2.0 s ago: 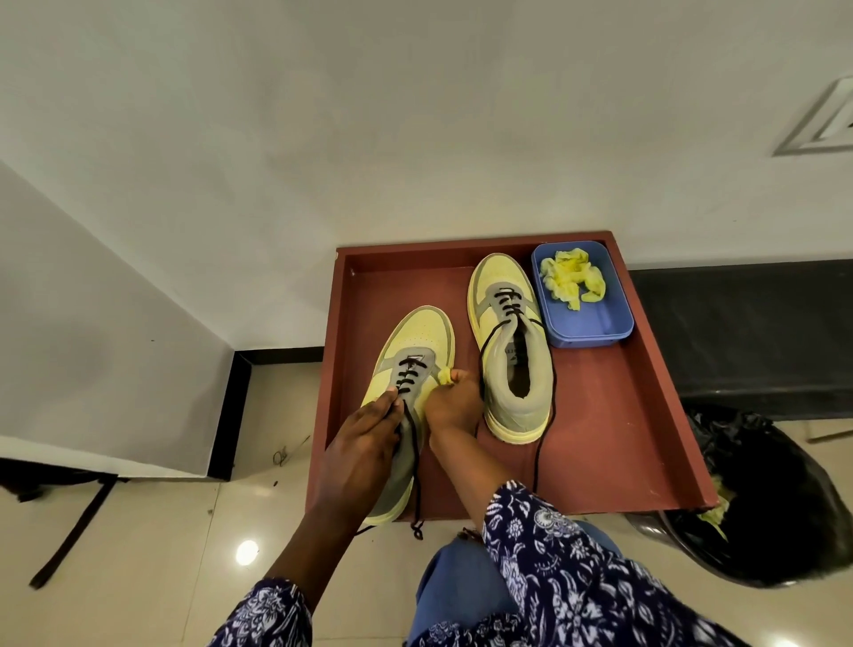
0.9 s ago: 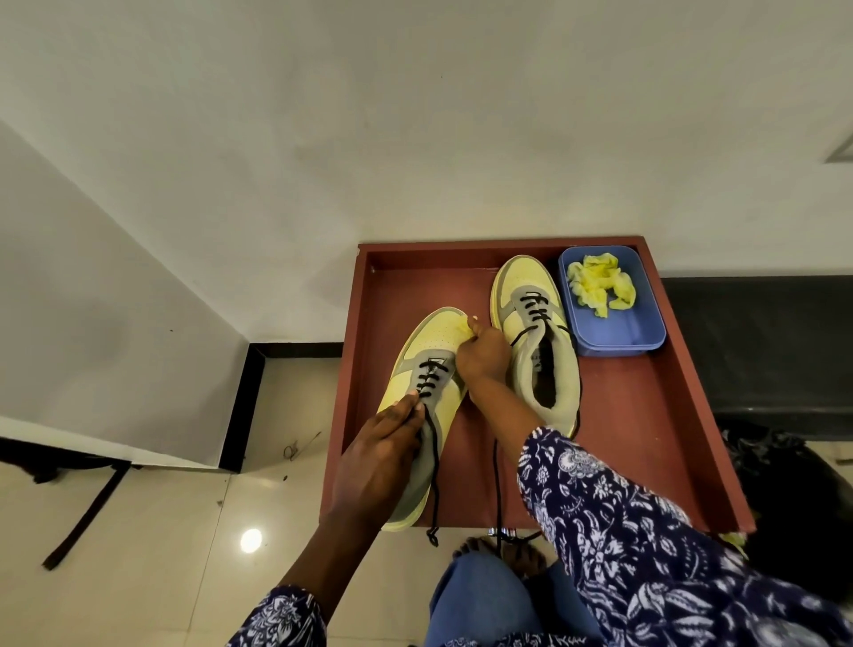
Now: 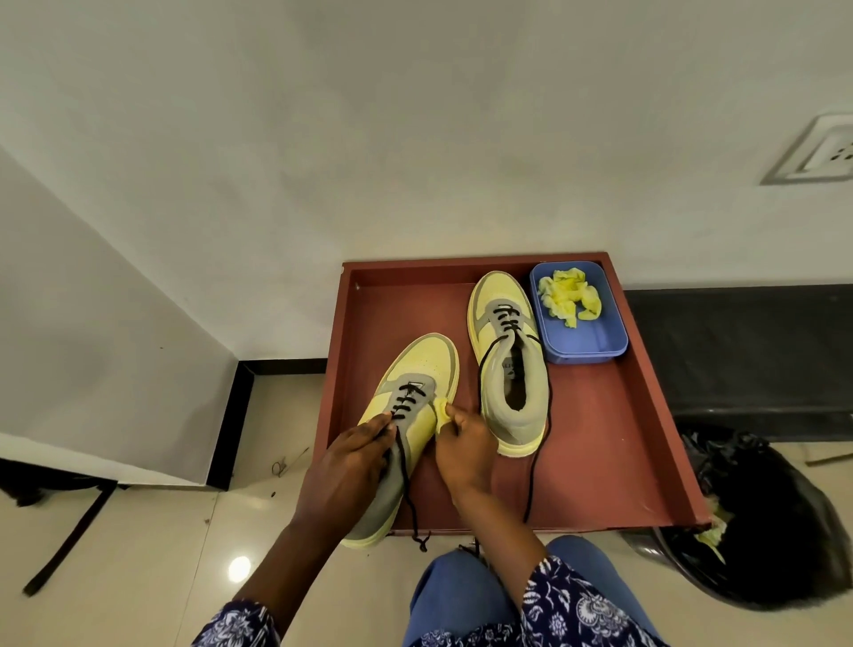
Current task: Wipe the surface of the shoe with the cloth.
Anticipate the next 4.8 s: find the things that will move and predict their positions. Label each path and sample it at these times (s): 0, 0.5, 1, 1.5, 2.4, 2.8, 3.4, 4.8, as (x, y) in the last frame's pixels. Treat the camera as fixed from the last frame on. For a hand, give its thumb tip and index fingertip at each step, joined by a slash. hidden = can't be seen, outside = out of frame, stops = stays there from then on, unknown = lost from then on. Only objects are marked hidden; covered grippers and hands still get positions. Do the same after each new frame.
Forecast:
small yellow cloth: (441, 411) (441, 340) (444, 397) (438, 343) (380, 354) (399, 333) (385, 357) (395, 348)
left hand: (385, 466)/(394, 439) (391, 446)/(395, 430) (392, 444)/(396, 429) (392, 443)/(397, 427) (389, 440)/(394, 424) (388, 440)/(394, 425) stops
right hand: (451, 418)/(446, 396) (451, 360)/(447, 336) (447, 409)/(449, 398) (449, 358)/(445, 344) (399, 367)/(377, 365) (410, 356)/(390, 344) (406, 370)/(383, 366) (410, 363)/(399, 354)

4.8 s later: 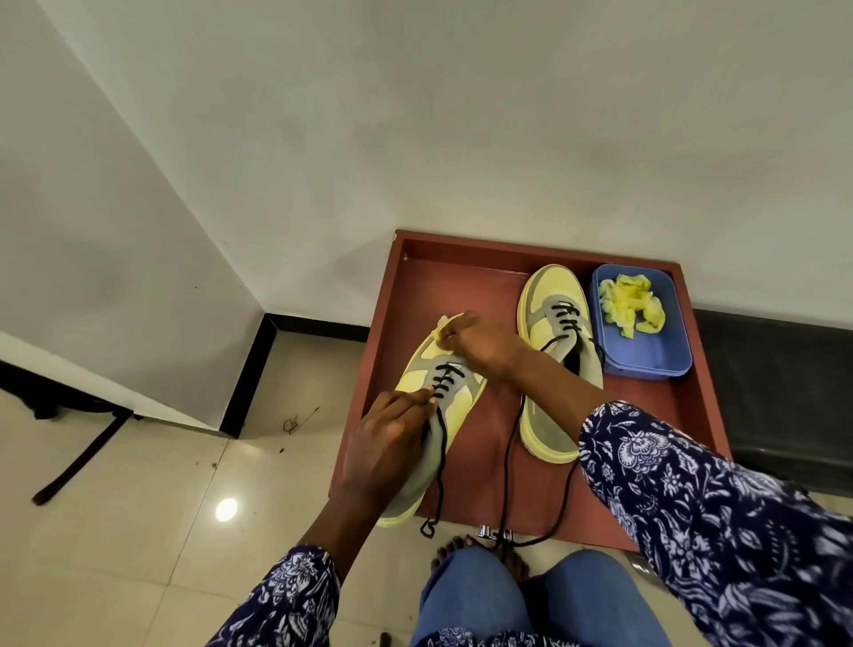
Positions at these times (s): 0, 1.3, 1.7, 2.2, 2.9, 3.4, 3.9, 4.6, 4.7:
yellow and grey sneaker: (431, 408) (432, 409) (431, 408) (428, 409) (434, 414) (438, 416) (431, 399) (437, 378) (437, 380)
small yellow cloth: (443, 328) (481, 391) (482, 321) (484, 334) (460, 438) (504, 424) (596, 369) (601, 390) (595, 393)
left hand: (426, 418)/(433, 407) (425, 416)/(434, 406) (426, 416)/(435, 406) (425, 417)/(432, 409) (431, 417)/(433, 416) (426, 386)/(431, 373) (417, 349)/(432, 327) (376, 377)/(414, 353) (372, 382)/(412, 348)
right hand: (457, 346)/(445, 335) (483, 399)/(477, 393) (484, 334)/(482, 322) (476, 358)/(484, 339) (461, 454)/(449, 452) (518, 433)/(495, 427) (609, 398)/(586, 384) (608, 420)/(587, 402) (603, 424)/(580, 404)

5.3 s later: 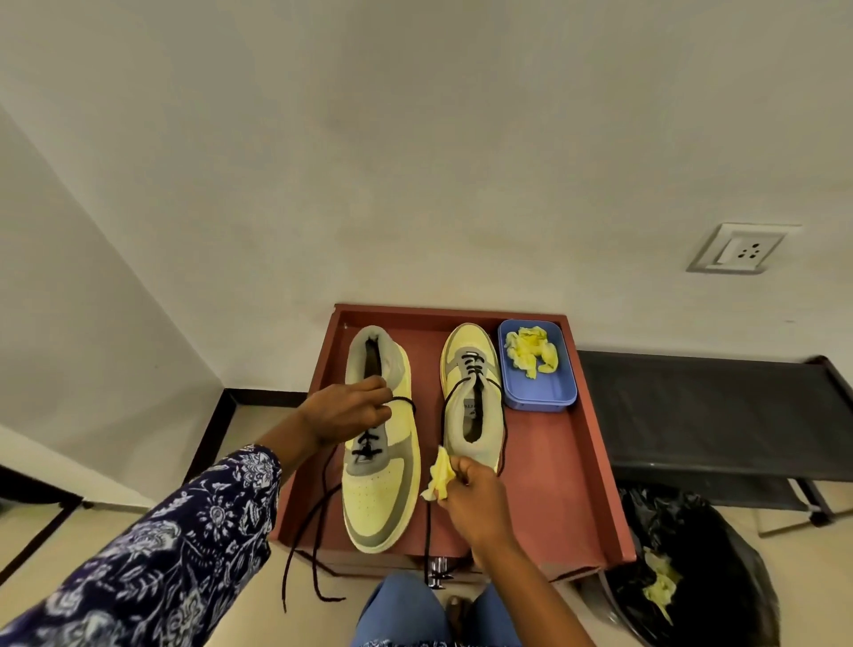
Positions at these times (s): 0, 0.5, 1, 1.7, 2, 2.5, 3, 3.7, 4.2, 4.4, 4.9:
yellow and grey sneaker: (378, 435) (375, 454) (374, 449) (376, 435) stops
small yellow cloth: (439, 475) (419, 509) (416, 514) (411, 495) (408, 455) (406, 455) (400, 503) (383, 471) (387, 527) (397, 529) (416, 505)
left hand: (356, 433)/(367, 424) (372, 423)/(374, 399) (379, 474)/(351, 443) (385, 462)/(365, 436) (384, 462)/(361, 432) (382, 460)/(360, 434) (382, 459)/(361, 434) (374, 454)/(356, 436) stops
right hand: (446, 483)/(425, 471) (419, 519)/(399, 508) (419, 524)/(409, 493) (417, 501)/(413, 482) (422, 459)/(411, 443) (416, 457)/(406, 444) (405, 505)/(403, 498) (385, 483)/(383, 467) (375, 541)/(371, 532) (390, 544)/(384, 536) (435, 509)/(414, 507)

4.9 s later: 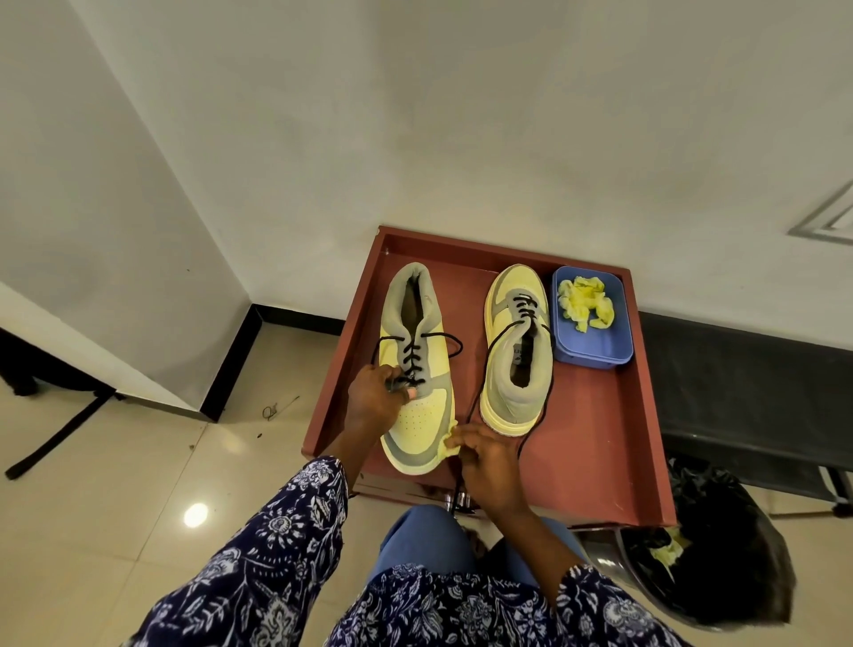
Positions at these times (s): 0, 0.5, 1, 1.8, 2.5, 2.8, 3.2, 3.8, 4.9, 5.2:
small yellow cloth: (450, 442) (444, 404) (443, 424) (450, 397) (443, 399) (440, 425) (450, 413) (443, 376) (454, 425) (454, 409)
right hand: (470, 448)/(448, 443) (455, 412)/(452, 393) (446, 435)/(442, 414) (459, 406)/(448, 388) (449, 410)/(442, 392) (447, 439)/(441, 419) (461, 423)/(450, 406) (458, 387)/(446, 369) (461, 431)/(452, 424) (460, 416)/(453, 404)

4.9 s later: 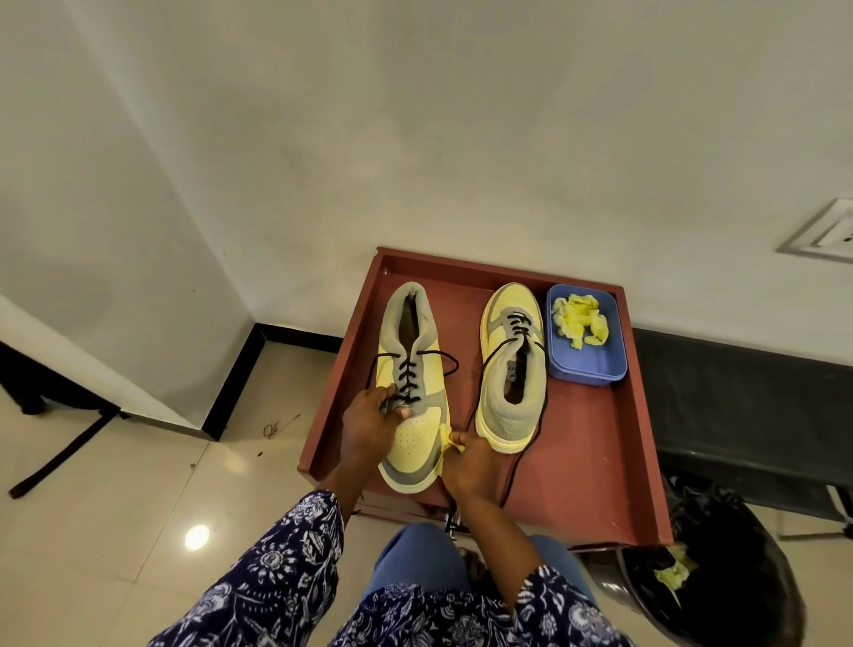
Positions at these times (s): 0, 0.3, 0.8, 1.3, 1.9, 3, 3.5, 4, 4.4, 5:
yellow and grey sneaker: (411, 384) (409, 384) (403, 393) (402, 394) (403, 397) (401, 391) (405, 389) (400, 397) stops
small yellow cloth: (449, 442) (449, 425) (437, 449) (437, 430) (440, 378) (416, 414) (464, 340) (442, 376) (433, 389) (433, 367)
left hand: (407, 405)/(390, 382) (405, 406)/(389, 383) (404, 411)/(380, 391) (399, 402)/(378, 385) (399, 404)/(379, 385) (388, 397)/(380, 375) (397, 377)/(388, 359) (387, 391)/(383, 372) (382, 395)/(380, 383) (379, 398)/(382, 386)
right hand: (456, 447)/(447, 440) (455, 433)/(448, 420) (435, 457)/(426, 441) (442, 437)/(433, 424) (445, 386)/(439, 363) (419, 425)/(412, 408) (464, 346)/(465, 330) (443, 383)/(442, 371) (438, 401)/(435, 387) (437, 378)/(436, 358)

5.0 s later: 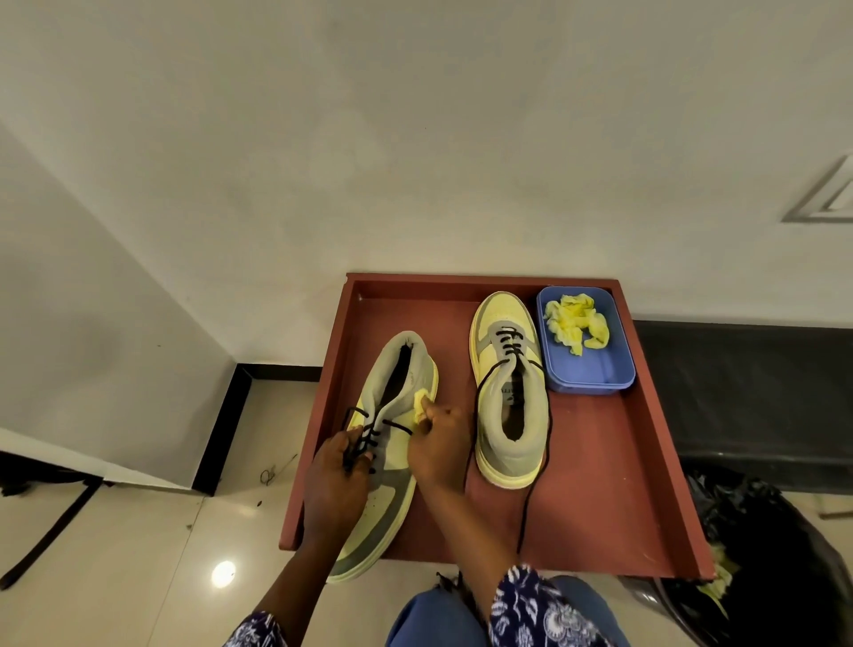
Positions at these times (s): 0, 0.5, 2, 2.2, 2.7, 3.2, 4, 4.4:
yellow and grey sneaker: (385, 450) (385, 450) (391, 458) (390, 469) (391, 475) (387, 473) (388, 469) (383, 456)
small yellow cloth: (421, 406) (432, 381) (452, 404) (436, 407) (453, 366) (452, 372) (435, 408) (418, 452)
left hand: (365, 450)/(367, 435) (366, 450)/(369, 436) (408, 411)/(401, 417) (406, 423)/(395, 435) (405, 438)/(390, 450) (404, 437)/(393, 447) (402, 427)/(397, 437) (383, 412)/(370, 430)
right hand: (426, 417)/(424, 393) (435, 394)/(429, 367) (457, 418)/(454, 385) (440, 420)/(442, 391) (460, 378)/(452, 363) (456, 380)/(452, 365) (438, 426)/(436, 395) (420, 465)/(414, 439)

